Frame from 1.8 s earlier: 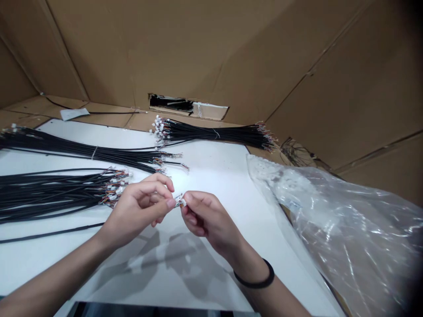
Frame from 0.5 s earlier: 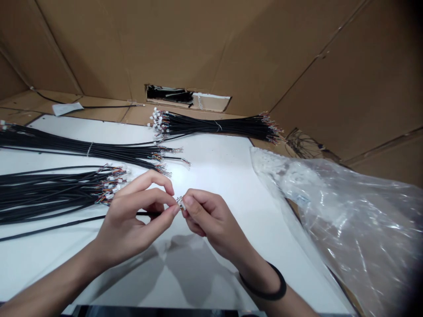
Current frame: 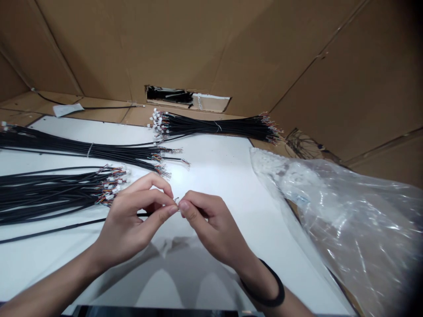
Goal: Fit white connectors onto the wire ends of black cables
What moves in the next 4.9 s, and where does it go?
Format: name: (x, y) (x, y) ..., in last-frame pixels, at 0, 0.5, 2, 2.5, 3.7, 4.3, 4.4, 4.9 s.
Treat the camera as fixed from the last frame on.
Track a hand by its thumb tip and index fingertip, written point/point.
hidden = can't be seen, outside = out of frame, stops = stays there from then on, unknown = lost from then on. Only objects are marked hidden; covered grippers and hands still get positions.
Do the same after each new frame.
black cable with colored wire ends: (76, 225) (54, 248) (49, 255) stops
left hand: (173, 203)/(174, 215) (164, 190)/(171, 194) (174, 192)/(167, 177) (173, 193)/(167, 179) (175, 195)/(167, 181) (174, 204)/(174, 191) (172, 201)/(174, 186) (170, 197)/(172, 179)
right hand: (178, 198)/(190, 223) (195, 184)/(191, 201) (183, 193)/(184, 203) (189, 189)/(184, 200) (184, 191)/(185, 202) (183, 195)/(184, 206) (182, 195)/(185, 207) (183, 195)/(191, 208)

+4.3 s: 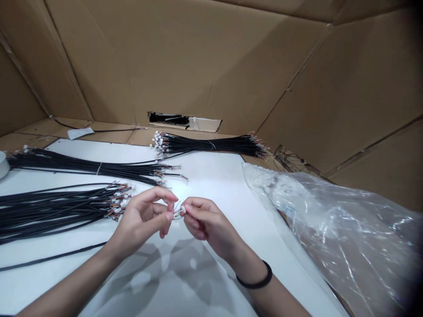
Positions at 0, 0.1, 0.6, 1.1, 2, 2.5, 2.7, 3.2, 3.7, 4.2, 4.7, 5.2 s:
black cable with colored wire ends: (76, 252) (77, 251) (79, 252) (80, 251) (80, 251) (80, 250) (80, 250) (80, 253) (84, 250) (83, 253) (81, 249) (83, 247)
left hand: (176, 213)/(176, 201) (174, 210)/(175, 197) (173, 206)/(173, 192) (176, 211)/(172, 195) (175, 209)/(172, 198) (175, 209)/(172, 198) (175, 206)/(172, 196) (171, 203)/(170, 198) (176, 214)/(182, 216) (176, 208)/(177, 215) (177, 205)/(180, 205) (177, 205)/(175, 209)
right hand: (183, 204)/(184, 215) (182, 205)/(185, 216) (183, 205)/(190, 217) (183, 205)/(189, 215) (183, 206)/(188, 215) (184, 205)/(189, 214) (183, 206)/(188, 214) (183, 204)/(188, 214) (183, 202)/(196, 216) (185, 202)/(185, 213) (187, 201)/(193, 212) (187, 201)/(191, 213)

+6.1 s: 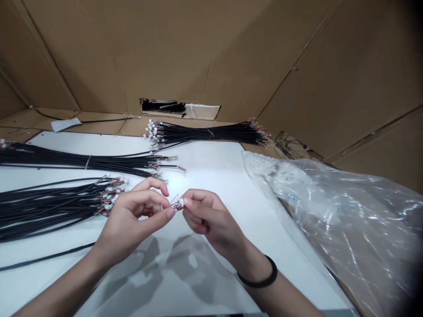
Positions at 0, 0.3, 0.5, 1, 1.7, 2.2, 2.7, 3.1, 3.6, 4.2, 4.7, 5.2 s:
black cable with colored wire ends: (73, 250) (73, 250) (74, 250) (71, 251) (73, 249) (74, 248) (77, 241) (85, 231) (84, 232) (49, 257) (62, 252) (82, 236)
left hand: (174, 210)/(170, 215) (173, 209)/(169, 215) (173, 210)/(170, 216) (174, 207)/(170, 214) (173, 206)/(171, 215) (174, 206)/(175, 214) (167, 208)/(172, 212) (162, 206)/(173, 209) (163, 206)/(173, 210) (170, 198)/(169, 193) (175, 204)/(168, 216) (173, 208)/(170, 222)
right hand: (182, 199)/(184, 209) (181, 200)/(184, 210) (181, 199)/(183, 211) (181, 199)/(183, 210) (178, 200)/(182, 213) (178, 199)/(180, 213) (180, 198)/(181, 214) (176, 200)/(176, 215) (172, 206)/(174, 217) (181, 196)/(180, 200) (182, 200)/(174, 203) (183, 208)/(176, 212)

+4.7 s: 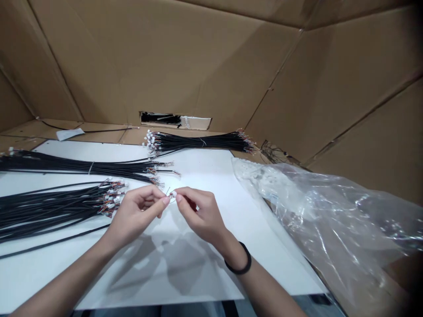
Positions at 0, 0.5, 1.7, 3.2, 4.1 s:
black cable with colored wire ends: (78, 234) (95, 221) (95, 221) (94, 228) (90, 229)
right hand: (177, 196)/(170, 199) (178, 202)/(172, 206) (179, 202)/(175, 212) stops

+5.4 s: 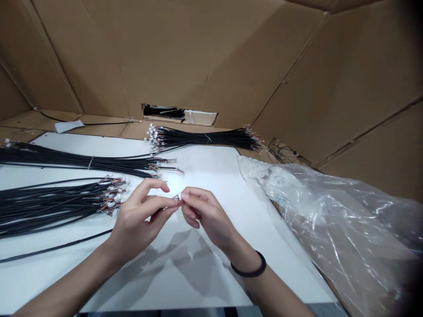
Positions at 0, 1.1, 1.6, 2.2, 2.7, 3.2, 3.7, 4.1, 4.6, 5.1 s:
small white connector: (180, 197) (178, 200) (179, 199) (181, 198) (178, 202) (175, 201) (176, 202) (176, 202) (177, 203) (175, 206)
left hand: (170, 204)/(178, 206) (166, 197)/(164, 198) (166, 194)/(166, 197) (172, 203)/(175, 211) (171, 205)/(176, 210) (159, 203)/(172, 206) (165, 201)/(171, 207) (169, 199)/(171, 207) (167, 200)/(172, 208) (167, 203)/(171, 211)
right hand: (180, 194)/(183, 206) (179, 197)/(179, 209) (179, 197)/(178, 208) (182, 196)/(180, 207) (178, 198)/(178, 210) (177, 198)/(176, 210) (172, 197)/(176, 211) (173, 198)/(176, 211) (177, 200)/(179, 212) (175, 201)/(177, 216)

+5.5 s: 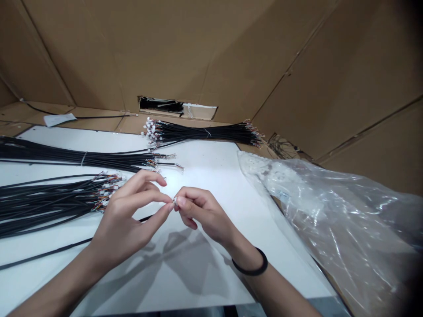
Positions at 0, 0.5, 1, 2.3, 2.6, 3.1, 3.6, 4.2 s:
black cable with colored wire ends: (71, 246) (71, 243) (72, 242) (35, 254) (42, 247) outside outside outside
left hand: (168, 200)/(173, 205) (170, 199)/(170, 208) (171, 200)/(170, 209) (165, 197)/(163, 201) (167, 189)/(171, 186) (167, 195)/(158, 207) (138, 214)/(132, 205) (110, 207)/(110, 197)
right hand: (176, 197)/(178, 211) (174, 198)/(177, 211) (172, 202)/(176, 214) (170, 197)/(175, 209) (177, 188)/(178, 199) (177, 189)/(178, 198) (173, 192)/(174, 203) (173, 193)/(172, 203)

